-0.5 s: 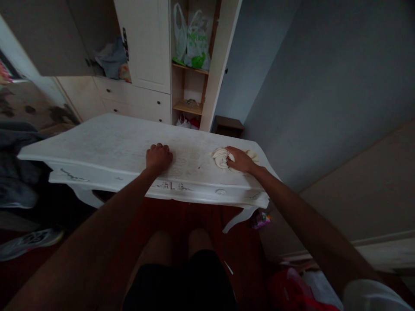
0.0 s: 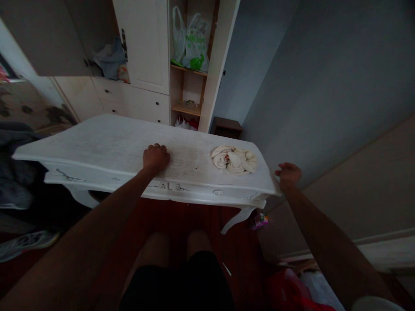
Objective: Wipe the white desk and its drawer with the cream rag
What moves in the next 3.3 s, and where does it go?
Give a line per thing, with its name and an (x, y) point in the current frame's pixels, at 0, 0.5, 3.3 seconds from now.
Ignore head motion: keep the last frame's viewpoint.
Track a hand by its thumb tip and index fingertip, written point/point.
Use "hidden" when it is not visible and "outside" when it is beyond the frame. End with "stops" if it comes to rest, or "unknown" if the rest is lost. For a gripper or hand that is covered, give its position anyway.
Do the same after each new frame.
cream rag: (233, 160) (233, 160) (190, 152)
left hand: (167, 153)/(165, 153) (167, 153)/(165, 152) (191, 153)/(184, 142)
right hand: (281, 159)/(278, 160) (277, 162)/(281, 162) (270, 166)/(269, 164)

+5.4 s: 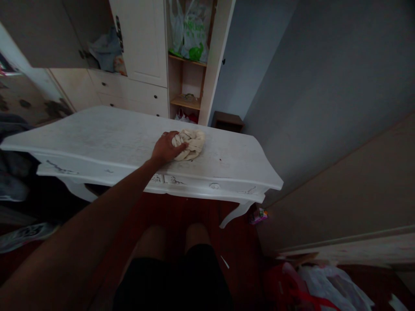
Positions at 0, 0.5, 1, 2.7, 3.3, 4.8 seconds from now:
cream rag: (189, 144) (188, 145) (188, 145) (188, 145) (187, 144) (193, 212)
white desk drawer: (214, 187) (214, 187) (214, 187) (214, 214) (211, 226) (221, 228)
left hand: (186, 144)/(178, 134) (187, 145)/(179, 134) (186, 144)/(179, 134) (186, 144)/(179, 134) (184, 146)/(177, 135) (198, 228)/(192, 195)

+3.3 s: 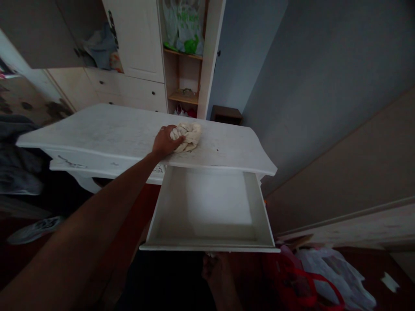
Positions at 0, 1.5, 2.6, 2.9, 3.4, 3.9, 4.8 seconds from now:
cream rag: (185, 136) (194, 198) (205, 184) (221, 181) (228, 182) (232, 211) (189, 217)
white desk drawer: (210, 210) (220, 212) (219, 213) (213, 211) (208, 210) (208, 208) (214, 209)
left hand: (183, 138)/(176, 128) (199, 212)/(193, 183) (212, 186)/(215, 175) (232, 183)/(229, 172) (240, 181)/(240, 176) (247, 221)/(243, 216) (192, 233)/(199, 220)

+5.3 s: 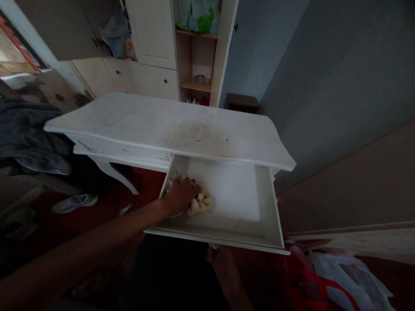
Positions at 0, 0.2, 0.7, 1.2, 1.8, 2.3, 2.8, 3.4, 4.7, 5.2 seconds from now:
cream rag: (193, 197) (195, 184) (200, 171) (228, 174) (240, 176) hidden hidden (180, 179) (242, 239) (269, 197)
white desk drawer: (219, 203) (219, 202) (221, 204) (220, 203) (214, 201) (213, 199) (220, 202) (223, 203) hidden (210, 201)
left hand: (189, 198)/(197, 190) (192, 184)/(197, 177) (199, 167)/(204, 162) (231, 177)/(237, 170) (250, 180)/(252, 178) unknown

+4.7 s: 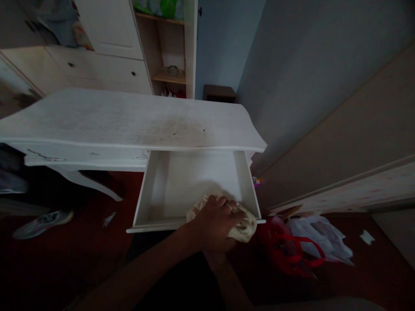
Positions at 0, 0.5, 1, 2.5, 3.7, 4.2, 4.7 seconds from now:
cream rag: (226, 219) (246, 178) (221, 168) (205, 169) (226, 201) (202, 193) (178, 184)
white desk drawer: hidden (194, 192) (196, 191) hidden (200, 191) (205, 192) (205, 192)
left hand: (236, 242)/(244, 217) (250, 180)/(264, 171) (222, 166)/(229, 155) (209, 157)/(210, 154) (233, 209)/(239, 210) unknown

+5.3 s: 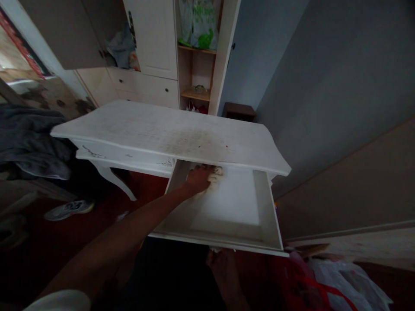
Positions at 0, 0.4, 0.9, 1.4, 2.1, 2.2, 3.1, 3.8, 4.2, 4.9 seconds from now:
cream rag: (206, 177) (239, 164) (183, 131) (177, 129) stops
white desk drawer: (220, 207) (216, 207) (216, 207) (218, 202) (218, 201) (220, 201) (221, 180) (217, 172) stops
left hand: (207, 181)/(214, 169) (225, 171)/(236, 151) (185, 131)/(180, 117) unknown
right hand: (219, 246)/(219, 247) (218, 245)/(216, 249) (221, 245)/(212, 247) (222, 249)/(209, 250) (226, 247)/(216, 247) (229, 242)/(218, 245) (223, 186)/(215, 191) (223, 166)/(215, 173) (240, 155)/(238, 161) (265, 144)/(261, 148)

